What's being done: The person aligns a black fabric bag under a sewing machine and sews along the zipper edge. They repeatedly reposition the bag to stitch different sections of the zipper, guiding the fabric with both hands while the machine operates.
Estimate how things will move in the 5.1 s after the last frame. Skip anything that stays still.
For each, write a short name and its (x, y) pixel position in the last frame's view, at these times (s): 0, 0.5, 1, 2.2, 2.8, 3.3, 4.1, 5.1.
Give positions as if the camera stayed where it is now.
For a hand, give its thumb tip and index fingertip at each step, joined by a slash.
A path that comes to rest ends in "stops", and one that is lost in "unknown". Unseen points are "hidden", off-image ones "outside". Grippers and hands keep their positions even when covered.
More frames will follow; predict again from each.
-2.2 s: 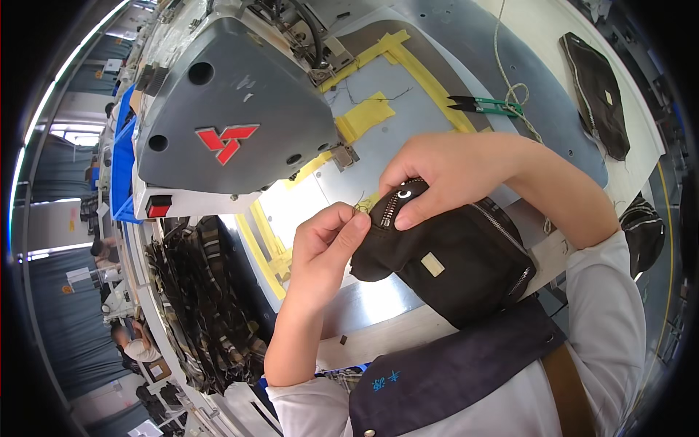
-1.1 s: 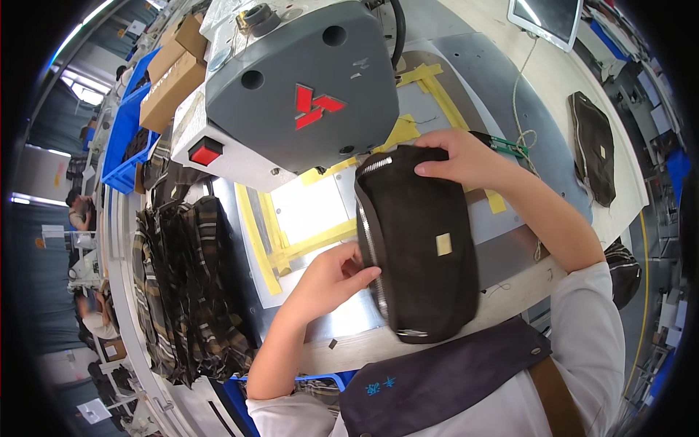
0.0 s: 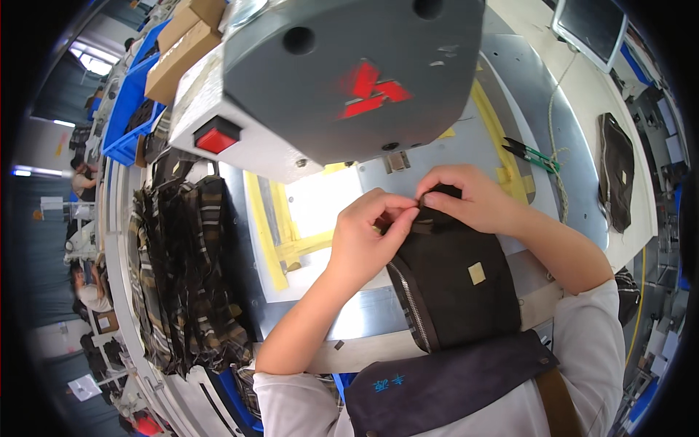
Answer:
left hand: (411, 213)/(409, 206) (411, 213)/(409, 208) (415, 214)/(414, 209) (414, 223)/(418, 216) (412, 223)/(413, 219) (409, 233)/(413, 223) (415, 228)/(412, 219) (413, 214)/(405, 205)
right hand: (426, 200)/(420, 196) (432, 208)/(426, 197) (437, 214)/(435, 208) (433, 212)/(441, 197) (421, 213)/(432, 210) (435, 222)/(434, 214) (427, 221)/(434, 213) (427, 207)/(428, 197)

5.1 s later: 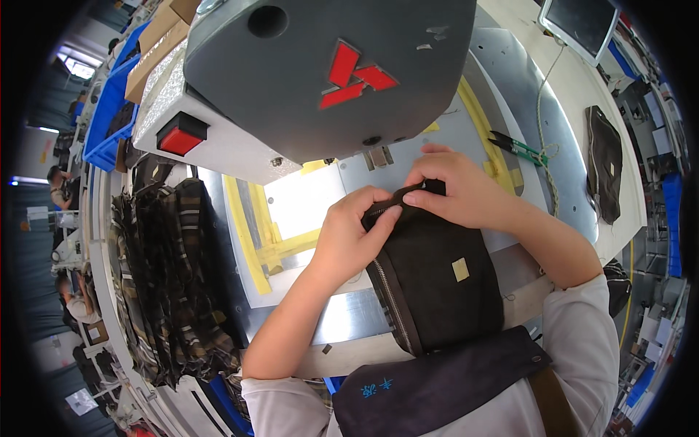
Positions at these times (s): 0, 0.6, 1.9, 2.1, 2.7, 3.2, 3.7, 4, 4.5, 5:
left hand: (396, 212)/(388, 202) (392, 204)/(392, 195) (390, 230)/(393, 214) (391, 231)/(395, 216) (400, 228)/(383, 225) (396, 225)/(381, 222) (394, 222)/(387, 213) (392, 220)/(386, 213) (388, 207)/(386, 207) (394, 218)/(387, 213)
right hand: (410, 204)/(412, 193) (417, 210)/(424, 202) (416, 236)/(423, 240) (416, 236)/(423, 232) (406, 215)/(407, 204) (406, 216)/(408, 207) (408, 214)/(411, 204) stops

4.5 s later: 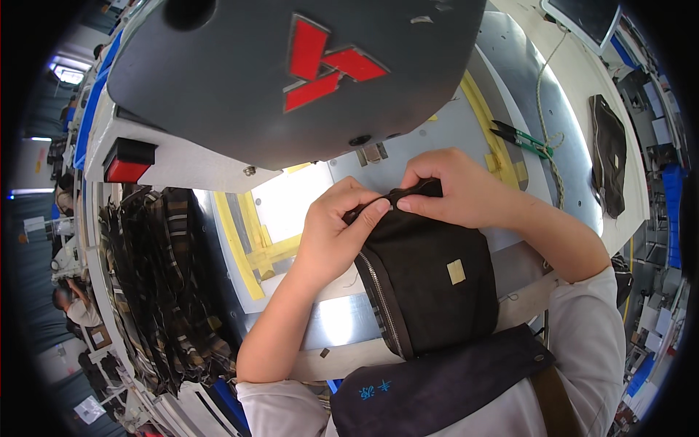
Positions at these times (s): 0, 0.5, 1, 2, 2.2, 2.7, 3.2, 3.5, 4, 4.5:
left hand: (384, 206)/(382, 205) (391, 217)/(383, 212) (387, 207)/(380, 207) (382, 201)/(381, 204) (385, 199)/(385, 201) (388, 200)/(389, 200) (387, 204)/(386, 199) (390, 210)/(387, 201) (390, 222)/(389, 211) (386, 226)/(395, 209)
right hand: (405, 206)/(409, 193) (405, 207)/(412, 197) (400, 194)/(404, 186) (401, 201)/(392, 181) (414, 212)/(401, 197) (416, 208)/(408, 204) (418, 204)/(417, 193) (414, 203)/(416, 192) (417, 218)/(418, 207) (418, 226)/(414, 228)

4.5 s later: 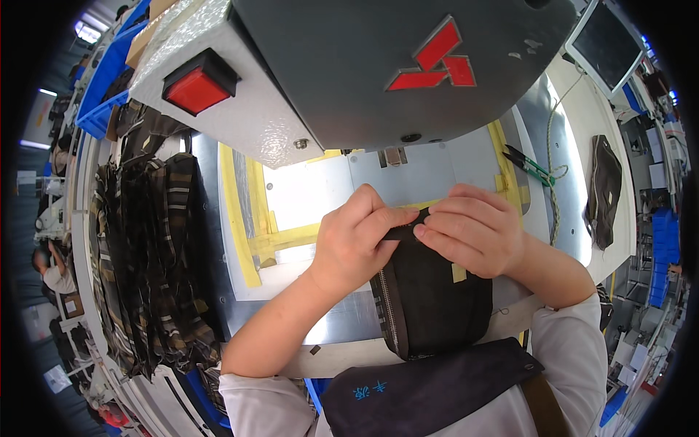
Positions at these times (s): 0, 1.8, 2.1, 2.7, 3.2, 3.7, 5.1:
black zippered fabric bag: (433, 284) (422, 253) (423, 244) (417, 249) (423, 253) stops
left hand: (396, 228)/(412, 212) (374, 164)/(367, 162) (373, 152)/(365, 147) (364, 149)/(356, 145) (360, 175)/(378, 162) (355, 176)/(378, 164) (383, 183)/(395, 162)
right hand: (430, 231)/(430, 231) (406, 161)/(407, 159) (403, 149)/(403, 148) (397, 145)/(396, 143) (399, 150)/(403, 148) (400, 149)/(403, 150) (402, 142)/(410, 134)

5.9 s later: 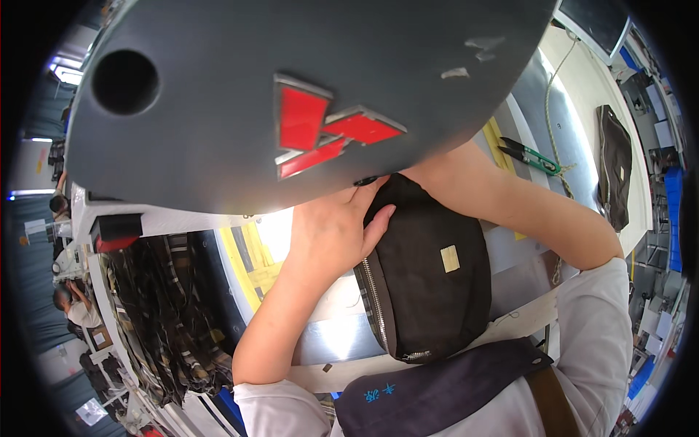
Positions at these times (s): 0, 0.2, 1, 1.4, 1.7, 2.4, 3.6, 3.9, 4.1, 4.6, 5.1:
left hand: (383, 207)/(381, 173) (378, 212)/(381, 175) (369, 211)/(372, 178) (370, 215)/(372, 180) (370, 219)/(371, 181) (371, 218)/(373, 181) (368, 201)/(365, 168) (368, 202)/(365, 170) (367, 210)/(365, 175) (369, 218)/(369, 181) (370, 215)/(371, 179)
right hand: (411, 171)/(401, 161) (413, 183)/(402, 167) (408, 187)/(400, 172) (413, 189)/(407, 175) (416, 189)/(406, 176) (414, 189)/(406, 175) (412, 173)/(402, 160) (412, 172)/(401, 157) (412, 181)/(400, 160) (414, 190)/(406, 178) (412, 185)/(406, 173)

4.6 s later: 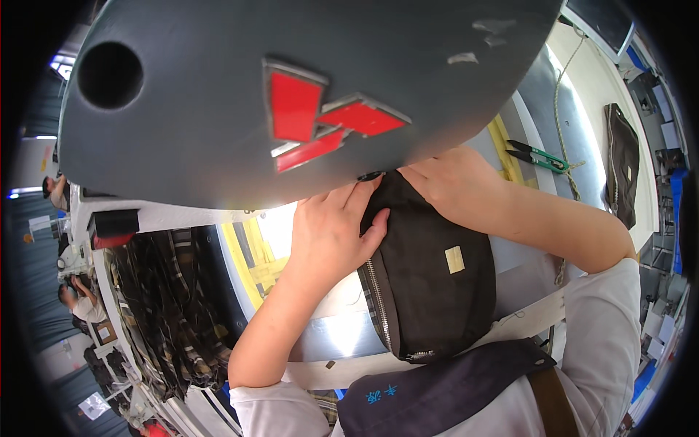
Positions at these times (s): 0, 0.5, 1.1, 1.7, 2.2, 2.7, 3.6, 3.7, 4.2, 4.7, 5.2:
black zippered fabric bag: (428, 268) (429, 267) (427, 257) (444, 260) (423, 320) (419, 321) (427, 318) (428, 315) (432, 325) (435, 322) (618, 174)
green thread snips: (537, 156) (537, 156) (537, 156) (537, 156) (537, 156) (488, 200) (450, 157) stops
left hand: (375, 214)/(375, 177) (376, 211)/(377, 175) (375, 193)/(370, 163) (397, 199)/(396, 168) (396, 275)/(397, 252) (394, 272)/(405, 250) (400, 256)/(397, 231) (400, 253)/(395, 231) (390, 269)/(388, 277) (385, 262)/(388, 259) (375, 253)/(368, 222)
right hand: (420, 186)/(413, 174) (418, 181)/(413, 169) (416, 166)/(408, 150) (435, 169)/(421, 156) (494, 213)/(483, 193) (487, 208)/(489, 191) (428, 257)/(423, 239) (423, 254)/(418, 242) (433, 281)/(442, 290) (438, 286)/(428, 271) (634, 211)/(630, 173)

